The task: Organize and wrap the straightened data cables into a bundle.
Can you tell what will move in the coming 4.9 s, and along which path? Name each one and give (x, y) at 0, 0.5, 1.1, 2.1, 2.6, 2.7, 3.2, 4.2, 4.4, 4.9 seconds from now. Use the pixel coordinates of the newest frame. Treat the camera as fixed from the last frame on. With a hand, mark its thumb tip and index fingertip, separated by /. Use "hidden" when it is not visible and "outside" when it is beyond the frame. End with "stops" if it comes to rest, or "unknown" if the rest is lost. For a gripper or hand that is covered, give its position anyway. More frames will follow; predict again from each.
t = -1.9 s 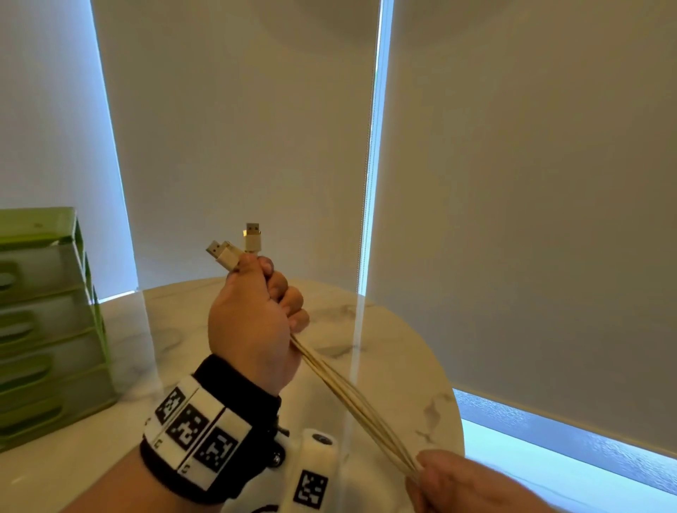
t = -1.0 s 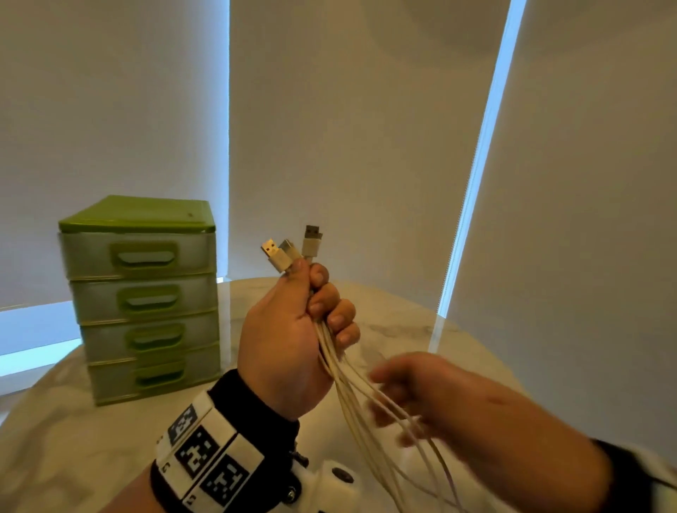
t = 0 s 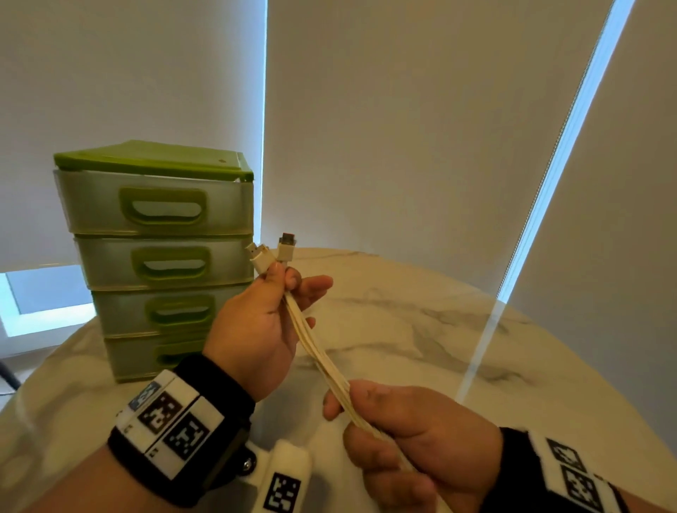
bundle of white USB cables: (317, 354) (305, 371) (316, 388) (281, 393) (304, 419) (313, 424) (380, 376) (318, 323) (321, 330) (314, 339)
left hand: (274, 265)/(288, 287) (255, 254)/(272, 278) (250, 250)/(270, 278) (229, 251)/(248, 276) (290, 274)/(304, 304) (306, 286)/(319, 316) (366, 347)/(386, 377) (285, 300)/(303, 309) (285, 291)/(319, 325) (370, 311)/(331, 310)
right hand: (344, 379)/(321, 399) (353, 423)/(350, 449) (427, 461)/(438, 454) (297, 423)/(264, 468) (325, 470)/(357, 468) (324, 456)/(350, 432) (387, 375)/(395, 341) (347, 347)/(349, 366) (350, 349)/(350, 365) (325, 372)/(323, 388)

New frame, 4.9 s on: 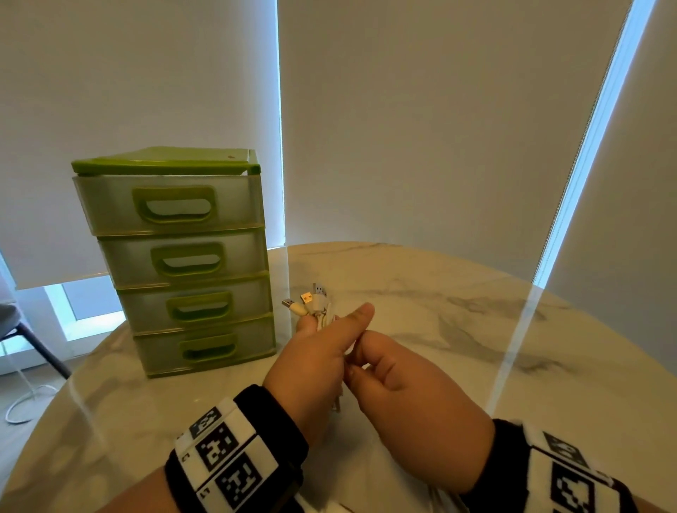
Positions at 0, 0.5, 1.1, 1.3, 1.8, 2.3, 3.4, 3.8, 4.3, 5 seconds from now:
bundle of white USB cables: (328, 328) (331, 373) (312, 351) (350, 382) (378, 413) (343, 327) (366, 372) (351, 371) (328, 352) (362, 416)
left hand: (382, 297)/(348, 300) (331, 310)/(328, 305) (316, 293)/(308, 275) (365, 337)/(370, 326) (404, 406)/(412, 385) (336, 334)/(349, 322) (391, 305)/(395, 355) (340, 317)/(332, 319) (328, 305)/(331, 287) (378, 403)/(405, 391)
right hand: (340, 362)/(338, 377) (344, 415)/(308, 372) (375, 418)/(381, 408) (385, 412)/(407, 376) (396, 404)/(412, 346) (402, 341)/(385, 378) (371, 384)/(367, 388) (376, 425)/(344, 379) (362, 444)/(359, 483) (411, 425)/(401, 363)

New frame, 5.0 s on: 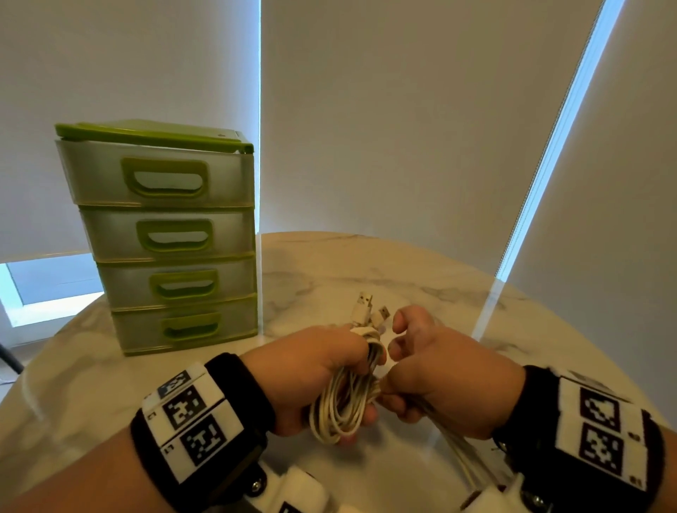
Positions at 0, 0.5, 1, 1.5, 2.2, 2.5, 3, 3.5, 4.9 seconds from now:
bundle of white USB cables: (347, 386) (316, 322) (326, 331) (346, 335) (329, 324) (319, 315) (306, 308) (350, 352) (352, 354)
left hand: (364, 372)/(387, 363) (328, 306)/(332, 296) (352, 280)/(342, 300) (341, 266)/(339, 294) (342, 314)/(341, 295) (322, 306)/(320, 279) (314, 296)/(314, 268) (370, 362)/(379, 331) (369, 380)/(360, 355)
right hand: (392, 393)/(383, 339) (404, 325)/(400, 351) (391, 298)/(385, 288) (353, 334)/(335, 310) (356, 353)/(345, 355) (356, 394)/(341, 362) (350, 393)/(346, 413) (362, 397)/(369, 320) (393, 249)/(389, 254)

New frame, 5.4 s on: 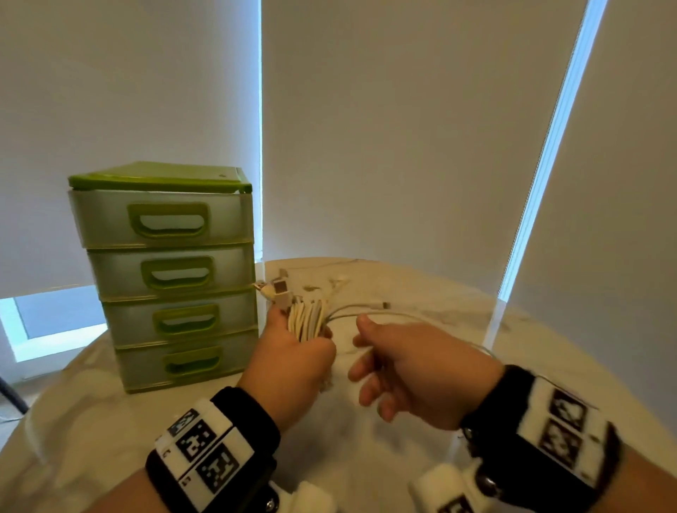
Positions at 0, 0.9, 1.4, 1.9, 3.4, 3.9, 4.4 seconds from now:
bundle of white USB cables: (309, 323) (344, 378) (344, 378) (336, 370) (311, 345) (277, 314) (270, 315)
left hand: (323, 347)/(320, 318) (363, 391)/(365, 359) (348, 311)/(373, 358) (335, 306)/(372, 334) (336, 327)/(346, 321) (298, 305)/(293, 280) (286, 295)/(290, 281)
right hand: (352, 321)/(348, 354) (368, 337)/(362, 331) (435, 279)/(354, 320) (348, 346)/(337, 315) (370, 324)/(354, 335) (416, 350)/(382, 309) (407, 395)/(377, 425)

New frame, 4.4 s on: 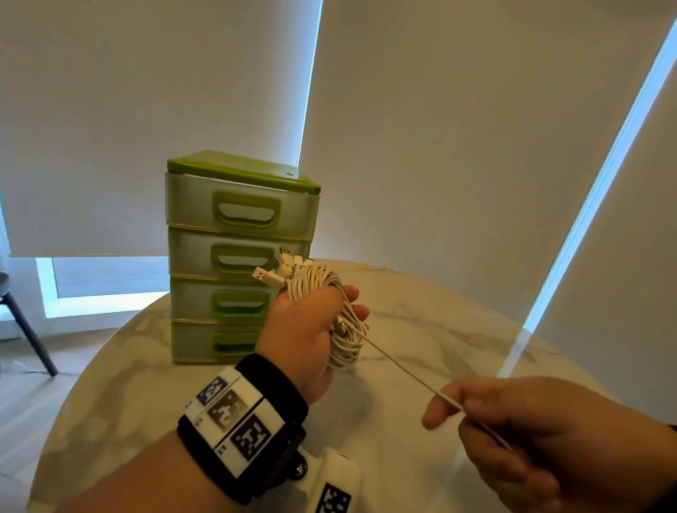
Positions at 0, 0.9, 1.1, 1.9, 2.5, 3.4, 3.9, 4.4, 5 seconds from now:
bundle of white USB cables: (330, 312) (364, 365) (357, 350) (355, 333) (347, 336) (374, 396) (360, 353) (340, 335) (347, 338)
left hand: (344, 295)/(344, 282) (386, 361)/(394, 341) (383, 336)/(378, 322) (404, 317)/(375, 330) (351, 318)/(370, 321) (388, 424)/(402, 407) (383, 372)/(377, 338) (358, 326)/(359, 310) (374, 340)/(360, 329)
right hand: (463, 407)/(426, 431) (420, 324)/(414, 313) (445, 336)/(434, 351) (370, 368)/(373, 366) (406, 386)/(400, 391) (395, 434)/(395, 384) (451, 356)/(447, 368) (383, 347)/(374, 354) (405, 358)/(387, 335)

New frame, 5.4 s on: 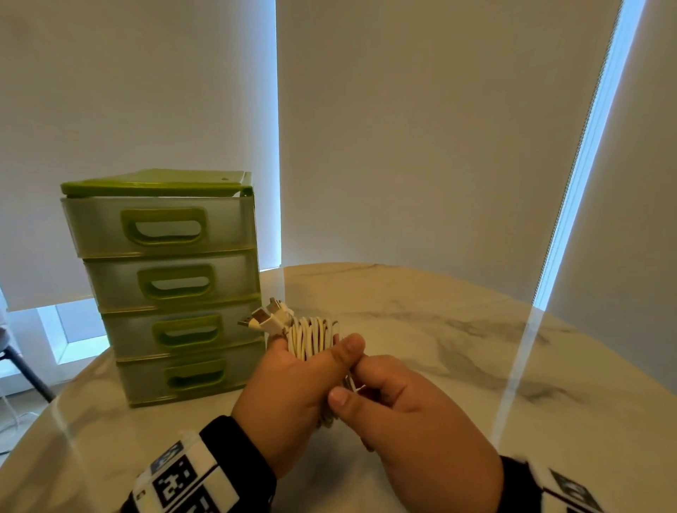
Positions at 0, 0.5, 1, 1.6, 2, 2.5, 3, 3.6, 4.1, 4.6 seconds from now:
bundle of white USB cables: (317, 349) (310, 355) (274, 333) (306, 363) (294, 346) (309, 356) (305, 345) (292, 339) (310, 360) (310, 355)
left hand: (365, 343)/(341, 344) (358, 360)/(345, 338) (299, 323)/(302, 311) (324, 361)/(338, 336) (317, 351)/(318, 328) (333, 340)/(328, 332) (350, 355)/(341, 337) (309, 339)/(319, 320) (331, 380)/(339, 343) (339, 328)/(334, 333)
right hand: (318, 403)/(312, 377) (315, 456)/(282, 355) (346, 411)/(325, 427) (320, 374)/(333, 305) (359, 350)/(352, 329) (336, 357)/(308, 343) (321, 406)/(332, 409) (350, 432)/(382, 442) (376, 379)/(361, 336) (335, 370)/(341, 370)

